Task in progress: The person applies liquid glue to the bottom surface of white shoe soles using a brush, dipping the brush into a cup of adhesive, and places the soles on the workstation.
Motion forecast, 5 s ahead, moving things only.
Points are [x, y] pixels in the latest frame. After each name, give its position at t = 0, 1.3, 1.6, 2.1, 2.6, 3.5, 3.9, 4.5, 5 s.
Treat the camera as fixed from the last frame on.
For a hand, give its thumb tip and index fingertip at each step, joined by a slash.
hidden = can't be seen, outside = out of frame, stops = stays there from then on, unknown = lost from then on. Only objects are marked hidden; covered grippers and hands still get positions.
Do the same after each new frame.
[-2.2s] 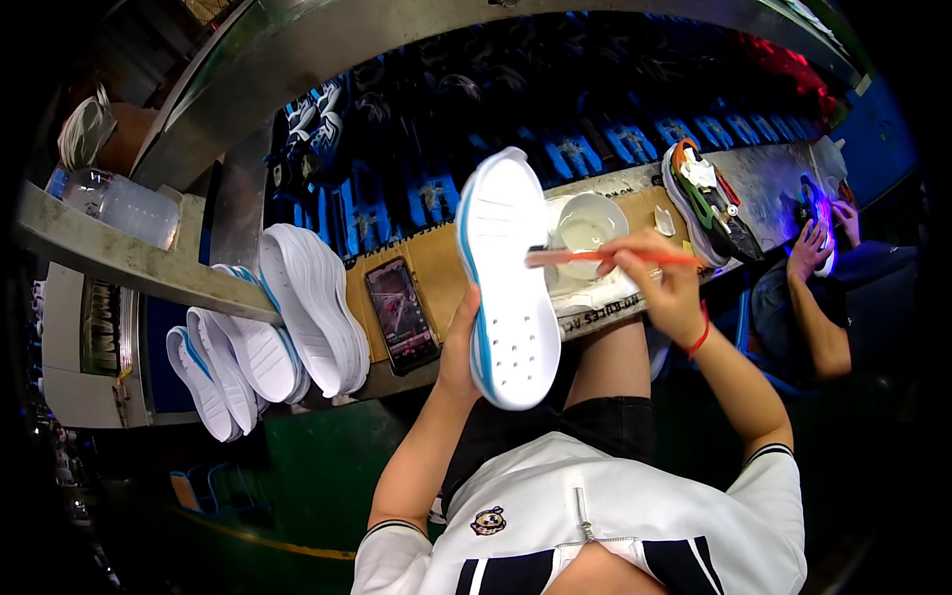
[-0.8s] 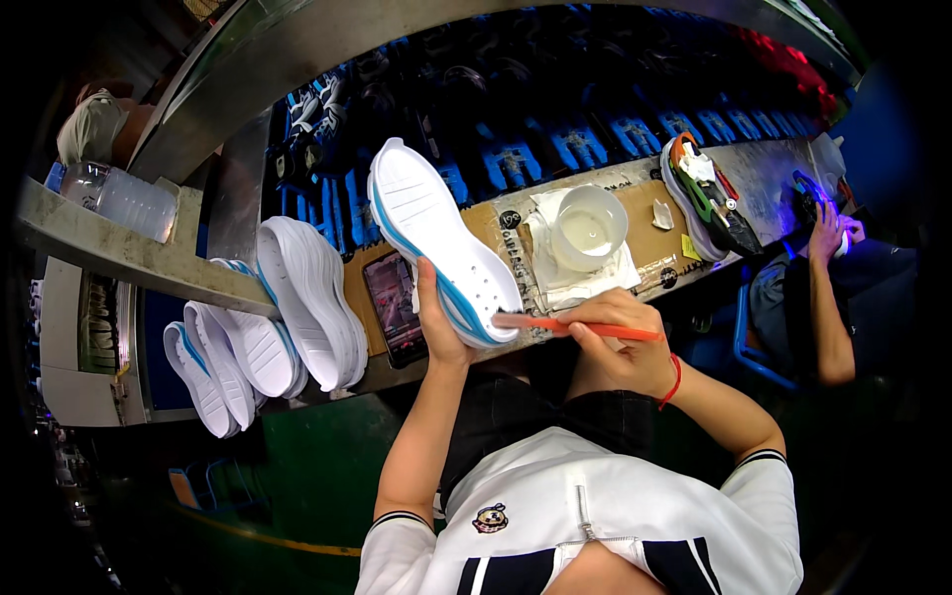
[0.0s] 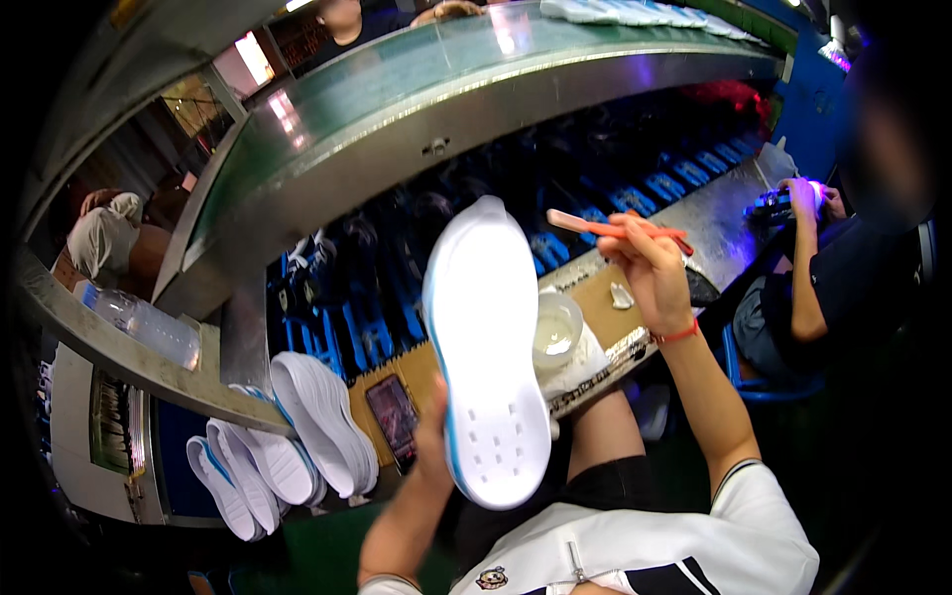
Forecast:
orange glue brush: [617, 231] [589, 304] [572, 301] [586, 298] [535, 342] [544, 282] [558, 312] [528, 359] [547, 361]
white sole with blue trim: [318, 422] [382, 368] [421, 385] [449, 387] [468, 388] [491, 416] [446, 399] [443, 412] [441, 424]
left hand: [429, 376]/[470, 339] [335, 402]/[337, 368] [407, 441]/[430, 399] [427, 404]/[464, 386] [446, 404]/[493, 394] [459, 415]/[520, 417] [467, 430]/[475, 398] [490, 430]/[473, 392] [459, 417]/[428, 378]
right hand: [635, 223]/[610, 219] [590, 299]/[583, 303] [567, 300]/[567, 302] [585, 293]/[578, 298] [531, 341]/[526, 342] [539, 278]/[532, 287] [561, 304]/[546, 309] [527, 361]/[516, 358] [551, 359]/[541, 359]

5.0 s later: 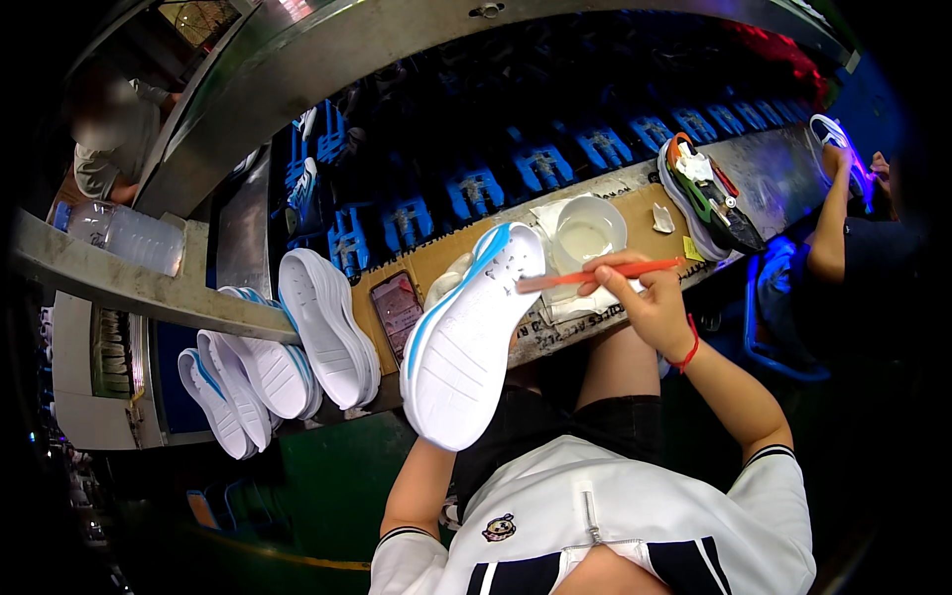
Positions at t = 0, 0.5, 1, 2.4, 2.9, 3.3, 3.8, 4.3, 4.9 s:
orange glue brush: [598, 275] [604, 251] [679, 263] [625, 217] [640, 217] [644, 214] [598, 233] [605, 186] [597, 199]
white sole with blue trim: [469, 333] [456, 333] outside hidden hidden hidden hidden hidden hidden
white sole with blue trim: [324, 326] [324, 326] [324, 326] [459, 285] [497, 301] [506, 299] [511, 303] [523, 333] [521, 332]
left hand: [490, 326]/[457, 276] [468, 317]/[465, 272] outside [430, 338]/[466, 294] [467, 315]/[514, 296] [478, 316]/[521, 301] [485, 317]/[533, 308] [486, 327]/[549, 332] [485, 325]/[551, 334]
right hand: [603, 274]/[591, 271] [605, 246]/[591, 248] [706, 256]/[681, 250] [623, 217]/[621, 220] [641, 209]/[633, 211] [647, 208]/[635, 211] [599, 233]/[588, 232] [601, 186]/[593, 189] [594, 189]/[585, 200]

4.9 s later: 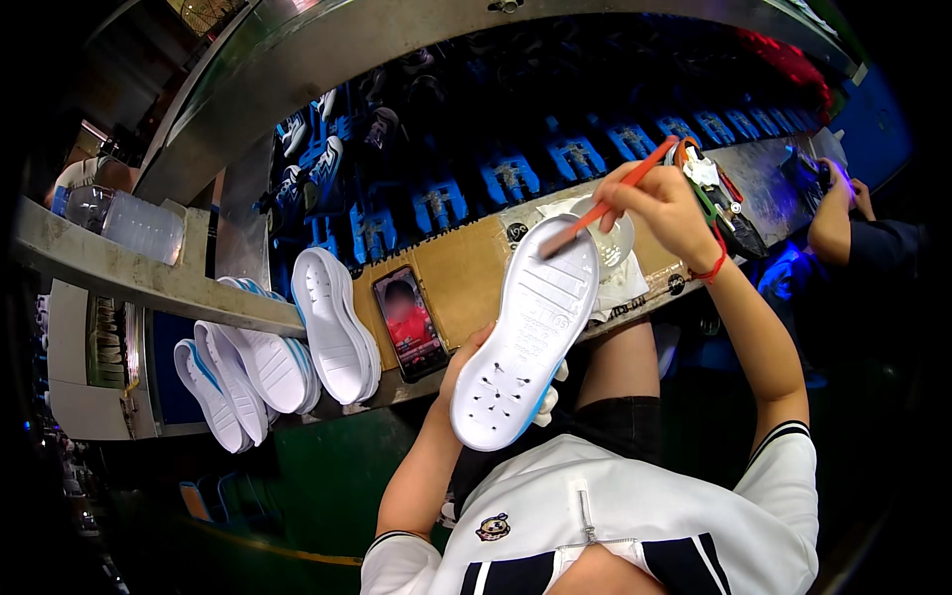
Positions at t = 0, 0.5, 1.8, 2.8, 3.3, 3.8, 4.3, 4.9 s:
orange glue brush: [610, 199] [562, 280] [606, 325] [644, 321] [631, 322] [637, 318] [622, 314] [621, 324]
white sole with blue trim: [527, 332] [478, 317] [462, 317] hidden hidden hidden hidden hidden
left hand: [490, 324]/[557, 335] [521, 350]/[499, 299] [459, 273]/[433, 224] [385, 282]/[389, 225] [335, 293]/[338, 298] [333, 301]/[352, 295] [289, 410]/[300, 415] [260, 415]/[269, 422]
right hand: [608, 189]/[597, 200] [566, 283]/[551, 269] [625, 318]/[598, 313] [660, 317]/[640, 312] [646, 317]/[627, 314] [649, 314]/[631, 310] [634, 308]/[616, 306] [630, 319]/[612, 316]

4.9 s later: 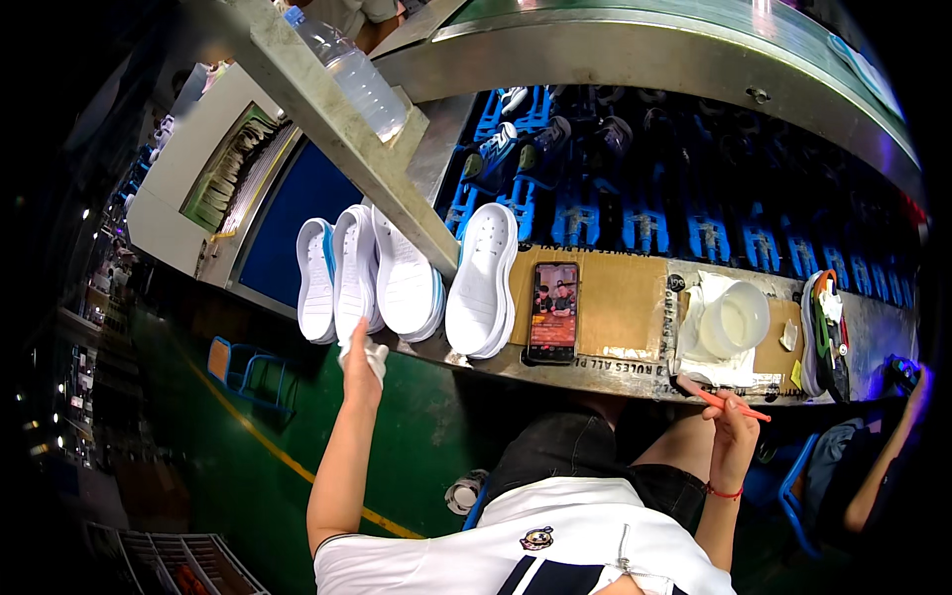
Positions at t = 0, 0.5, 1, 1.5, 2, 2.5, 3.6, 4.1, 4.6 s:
orange glue brush: [723, 402] [713, 404] [699, 409] [715, 398] [737, 358] [692, 342] [697, 361] [696, 363] [702, 368]
stack of white soles with blue trim: [315, 280] [316, 279] [298, 277] [335, 348] [656, 290] [660, 306] [665, 306] stops
stack of white soles with blue trim: [355, 272] [355, 272] [355, 272] [355, 272] [355, 272] [355, 272] [355, 279] [341, 277] [297, 323]
left hand: [360, 320]/[364, 331] [305, 313]/[318, 313] [287, 308]/[288, 304] [313, 414]/[320, 386] [621, 346]/[607, 329] [594, 392]/[566, 344] [358, 300]/[354, 294] [341, 302]/[339, 291] [303, 374]/[296, 343]
right hand: [732, 400]/[720, 392] [724, 404]/[710, 395] [713, 409]/[698, 400] [724, 402]/[714, 390] [718, 357]/[720, 328] [652, 361]/[670, 321] [659, 380]/[676, 342] [655, 385]/[673, 346] [657, 389]/[679, 350]

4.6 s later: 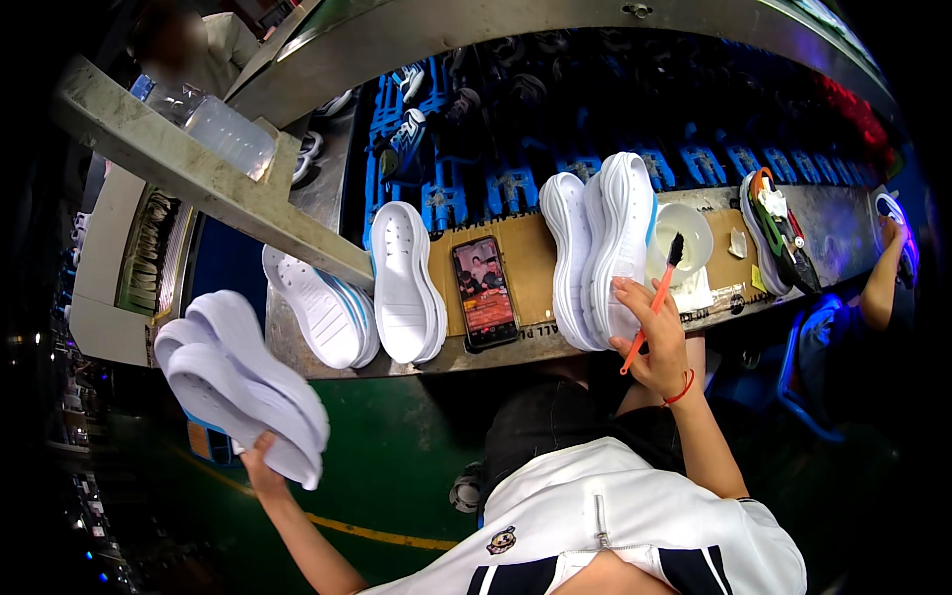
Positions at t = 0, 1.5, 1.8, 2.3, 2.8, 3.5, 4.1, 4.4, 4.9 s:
orange glue brush: [654, 305] [736, 310] [737, 252] [704, 236] [738, 235] [730, 206] [707, 189] [723, 218] [680, 238]
stack of white soles with blue trim: [598, 253] [666, 235] stops
stack of white soles with blue trim: [244, 387] [515, 235] stops
white sole with blue trim: hidden [501, 267] [490, 187] [561, 278] [590, 253] [613, 286] [605, 296] [564, 268] [547, 274]
left hand: [269, 434]/[252, 404] [512, 180]/[507, 163] [386, 164]/[393, 159] [483, 387]/[544, 326] [520, 333]/[580, 277] [573, 315]/[609, 311] [556, 292]/[632, 312] [571, 312]/[574, 269] [589, 316]/[565, 261]
right hand: [614, 339]/[623, 295] [763, 353]/[728, 298] [748, 237]/[725, 246] [702, 232]/[700, 238] [738, 225]/[730, 229] [727, 201]/[713, 203] [698, 190]/[684, 200] [723, 209]/[705, 207] [681, 236]/[667, 227]

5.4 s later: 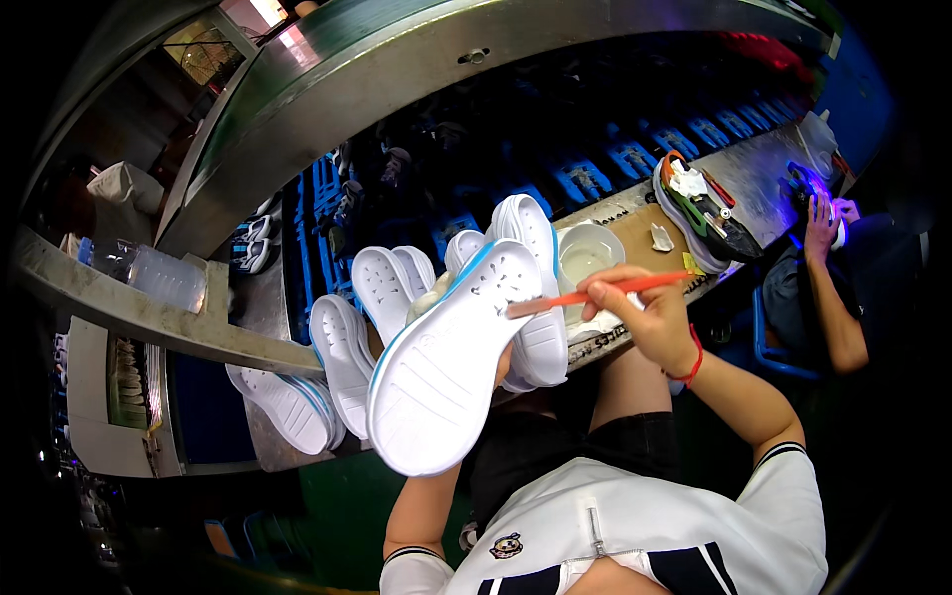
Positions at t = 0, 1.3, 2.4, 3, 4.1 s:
orange glue brush: [598, 292] [646, 314] [642, 220] [599, 265] [599, 199]
white sole with blue trim: [382, 295] [409, 321] [430, 313] [500, 300] [472, 314]
left hand: [516, 360]/[491, 318] [358, 265]/[353, 249] [393, 389]/[467, 311] [483, 344]/[508, 318] [460, 356]/[495, 325]
right hand: [596, 292]/[584, 289] [655, 307]/[638, 307] [634, 220]/[629, 224] [591, 262]/[584, 262] [596, 193]/[582, 198]

